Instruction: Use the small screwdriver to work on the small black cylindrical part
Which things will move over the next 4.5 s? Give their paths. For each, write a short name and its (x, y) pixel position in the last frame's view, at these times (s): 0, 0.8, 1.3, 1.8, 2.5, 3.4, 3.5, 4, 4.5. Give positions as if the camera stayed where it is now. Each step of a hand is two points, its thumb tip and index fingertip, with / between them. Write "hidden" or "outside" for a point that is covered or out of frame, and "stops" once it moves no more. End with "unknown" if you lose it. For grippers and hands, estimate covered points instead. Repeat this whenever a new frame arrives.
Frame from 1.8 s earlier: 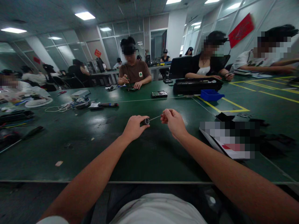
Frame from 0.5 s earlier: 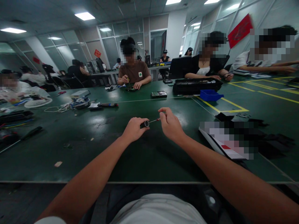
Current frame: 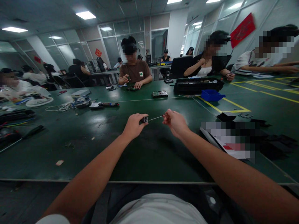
small black cylindrical part: (143, 120) (145, 122) (145, 122) (145, 123) (145, 123) (144, 121) (145, 121) (148, 126) (143, 123)
left hand: (147, 123)/(149, 116) (149, 126)/(150, 118) (149, 126)/(150, 119) (150, 126)/(150, 119) (149, 126)/(150, 119) (148, 124)/(148, 118) (148, 124)/(149, 117) (151, 128)/(151, 126) (149, 124)/(148, 124)
right hand: (167, 109)/(165, 114) (160, 110)/(161, 117) (164, 112)/(160, 111) (163, 110)/(162, 112) (166, 108)/(164, 112) stops

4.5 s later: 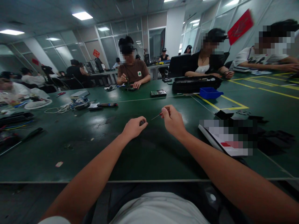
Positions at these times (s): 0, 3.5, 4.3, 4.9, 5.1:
small black cylindrical part: (142, 123) hidden (48, 135) (135, 117) (144, 124)

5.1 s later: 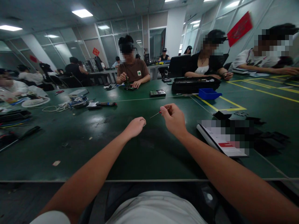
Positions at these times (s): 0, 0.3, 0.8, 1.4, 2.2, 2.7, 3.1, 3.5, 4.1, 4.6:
small red-handled screwdriver: (159, 113) (156, 116) (154, 116) (155, 118) (158, 115) (157, 116) (157, 116) (158, 115) (160, 115) (161, 113)
left hand: (144, 122)/(146, 125) (142, 128)/(144, 122) (145, 127)/(146, 120) (146, 126)/(147, 120) (146, 125)/(147, 118) (146, 126)/(147, 118) (146, 126)/(148, 118) (147, 127)/(148, 120) (146, 124)/(147, 116) (151, 126)/(148, 123)
right hand: (162, 107)/(162, 110) (159, 110)/(159, 112) (156, 113)/(155, 114) (157, 112)/(156, 116) (162, 107)/(161, 111) (159, 109)/(158, 112) (159, 110)/(158, 112) (162, 108)/(160, 111) (163, 108)/(162, 111) (165, 106)/(164, 109)

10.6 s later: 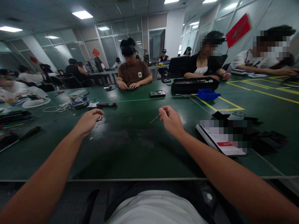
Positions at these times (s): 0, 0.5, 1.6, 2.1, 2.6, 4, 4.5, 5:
small black cylindrical part: (99, 118) (146, 123) (145, 123) (145, 122) stops
left hand: (100, 117)/(104, 115) (147, 128)/(151, 120) (148, 127)/(150, 119) (148, 126)/(149, 118) (147, 125)/(149, 117) (147, 126)/(149, 118) (146, 127)/(149, 119) (145, 124)/(147, 117)

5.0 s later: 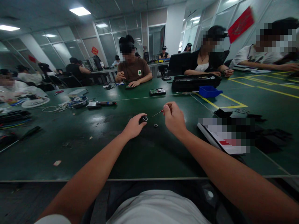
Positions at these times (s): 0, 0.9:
left hand: (145, 123)/(147, 115) (154, 128)/(154, 126)

